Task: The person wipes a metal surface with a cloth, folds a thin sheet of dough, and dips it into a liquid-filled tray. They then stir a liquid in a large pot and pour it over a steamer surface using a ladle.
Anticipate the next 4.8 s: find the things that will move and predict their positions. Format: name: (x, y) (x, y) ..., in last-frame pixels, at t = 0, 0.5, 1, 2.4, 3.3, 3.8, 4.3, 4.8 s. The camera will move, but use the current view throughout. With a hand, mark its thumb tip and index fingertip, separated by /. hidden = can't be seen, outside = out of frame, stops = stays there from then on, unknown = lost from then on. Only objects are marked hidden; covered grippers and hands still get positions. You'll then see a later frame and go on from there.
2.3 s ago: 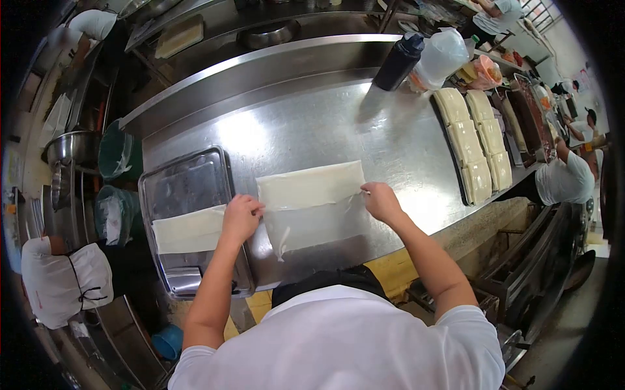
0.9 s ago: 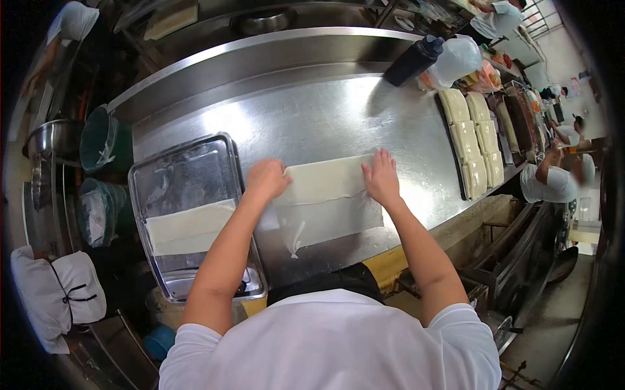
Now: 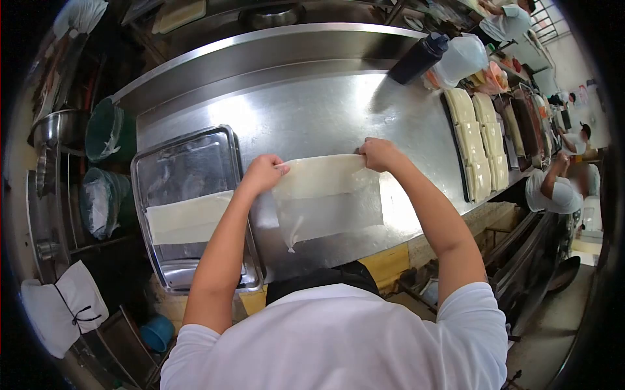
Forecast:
thin folded dough sheet: (322, 175) (322, 175) (330, 195) (331, 226) (413, 254) (320, 260) (207, 239) (192, 220)
left hand: (286, 168)/(280, 168) (283, 171)/(279, 170) (279, 208)/(275, 201) (293, 229)/(288, 228) (446, 261)/(433, 263) (291, 285)/(280, 285) (151, 239)/(153, 244) (138, 219)/(142, 222)
right hand: (371, 158)/(362, 157) (375, 161)/(373, 161) (396, 191)/(396, 188) (324, 235)/(325, 226) (402, 241)/(400, 233) (374, 265)/(363, 253) (237, 236)/(237, 233) (212, 210)/(212, 208)

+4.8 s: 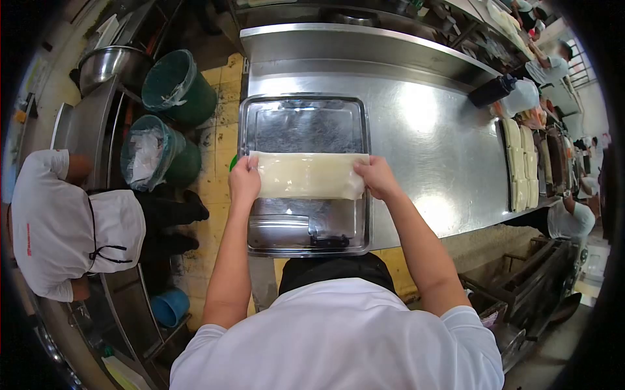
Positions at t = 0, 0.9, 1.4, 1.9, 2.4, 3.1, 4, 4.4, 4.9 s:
long-handled metal ladle: hidden hidden hidden hidden hidden (532, 344) (512, 359) (509, 364) (501, 361)
left hand: (255, 158)/(253, 163) (263, 178)/(245, 167) (274, 179)/(261, 168) (399, 260)/(395, 246) (452, 323)/(454, 313) (480, 337)/(486, 334) (506, 320)/(508, 318) (514, 349)/(517, 347) (508, 350)/(509, 349)
right hand: (353, 165)/(350, 163) (356, 170)/(357, 162) (376, 202)/(380, 191) (415, 261)/(418, 250) (453, 322)/(453, 317) (491, 348)/(493, 349) (514, 370)/(512, 375) (508, 373)/(506, 373) (494, 370)/(496, 371)

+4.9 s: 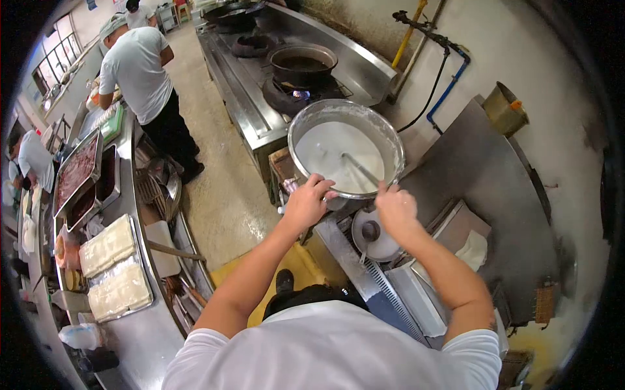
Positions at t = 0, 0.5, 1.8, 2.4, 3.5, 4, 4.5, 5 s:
long-handled metal ladle: (364, 172) (378, 182) (358, 167) (362, 185) (373, 170) (350, 183) (382, 182) (366, 178)
right hand: (387, 199)/(388, 186) (407, 184)/(415, 181) (383, 200)/(388, 195) (387, 192)/(394, 195) (393, 199)/(396, 198) (379, 202)/(382, 201) (408, 191)/(415, 193) (390, 199)/(394, 210)

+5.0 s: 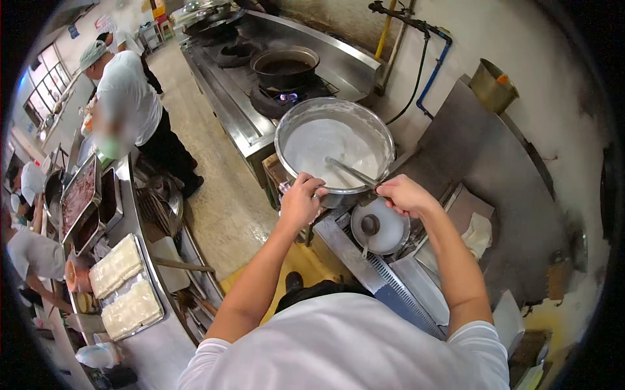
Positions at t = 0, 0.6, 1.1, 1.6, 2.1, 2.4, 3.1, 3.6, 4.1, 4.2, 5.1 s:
long-handled metal ladle: (353, 173) (381, 154) (378, 169) (355, 191) (336, 173) (364, 172) (348, 175) (352, 167) (358, 165) (357, 167) (345, 197)
left hand: (325, 190)/(323, 184) (327, 190)/(325, 183) (329, 192)/(325, 186) (323, 190)/(320, 185) (322, 190)/(320, 186) (323, 190)/(320, 186) (324, 189)/(321, 184) (319, 193)/(321, 184) (322, 192)/(322, 181) (322, 192)/(322, 180) (427, 310)/(429, 302)
right hand: (380, 190)/(385, 201) (413, 210)/(413, 204) (400, 196)/(400, 194) (404, 206)/(404, 198) (353, 200)/(356, 198) (388, 187)/(388, 186) (366, 189)/(371, 201) (375, 216)/(372, 216) (376, 223)/(381, 216) (376, 216)/(381, 210) (441, 309)/(446, 301)

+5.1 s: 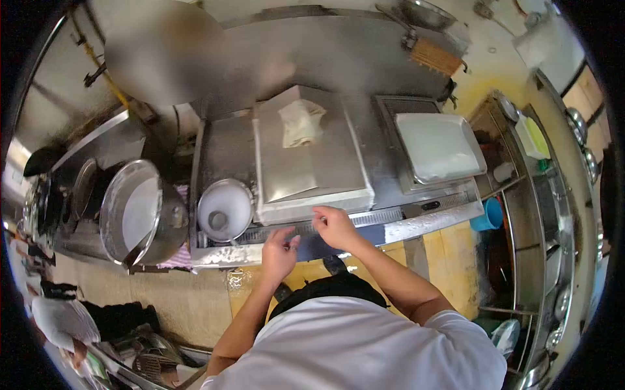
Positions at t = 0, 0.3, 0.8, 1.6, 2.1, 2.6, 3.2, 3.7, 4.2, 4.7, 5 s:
left hand: (298, 238)/(293, 230) (359, 218)/(356, 210) (344, 260)/(340, 249) (389, 239)/(382, 233) (425, 222)/(420, 221) (398, 193)/(404, 190) (406, 215)/(406, 212) (343, 257)/(343, 253) (305, 275)/(302, 271) (287, 253)/(284, 250) (278, 259)/(277, 258)
right hand: (315, 220)/(315, 208) (369, 209)/(367, 201) (375, 251)/(372, 241) (424, 182)/(421, 180) (420, 177)/(424, 178) (418, 215)/(410, 201) (421, 175)/(420, 176) (362, 251)/(365, 247) (335, 215)/(330, 199) (297, 115)/(307, 112) (296, 117)/(304, 116)

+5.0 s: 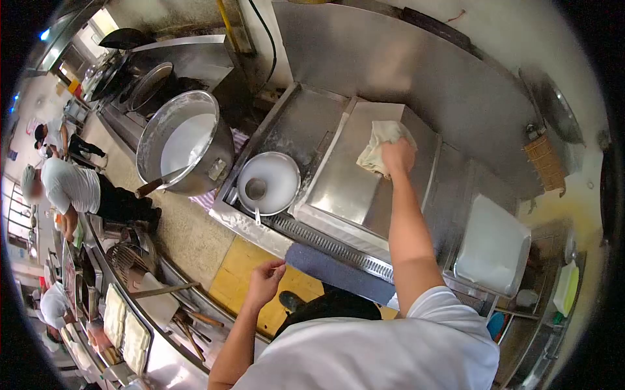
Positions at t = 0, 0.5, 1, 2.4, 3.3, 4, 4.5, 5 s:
metal steamer lid: (371, 168) (379, 153) (290, 125) (181, 369) stops
cream-colored cloth: (384, 146) (395, 136) (306, 77) (169, 386) (167, 381) stops
left hand: (284, 267)/(284, 264) (251, 271)/(252, 265) (218, 289)/(221, 283) outside outside (184, 363)/(184, 358) (222, 356)/(225, 350) (320, 345)/(321, 337)
right hand: (386, 142)/(395, 144) (391, 140)/(405, 141) (252, 144)/(325, 135) (161, 388)/(158, 383) (158, 383)/(155, 378) (194, 351)/(195, 344) (239, 356)/(242, 349) (338, 341)/(341, 332)

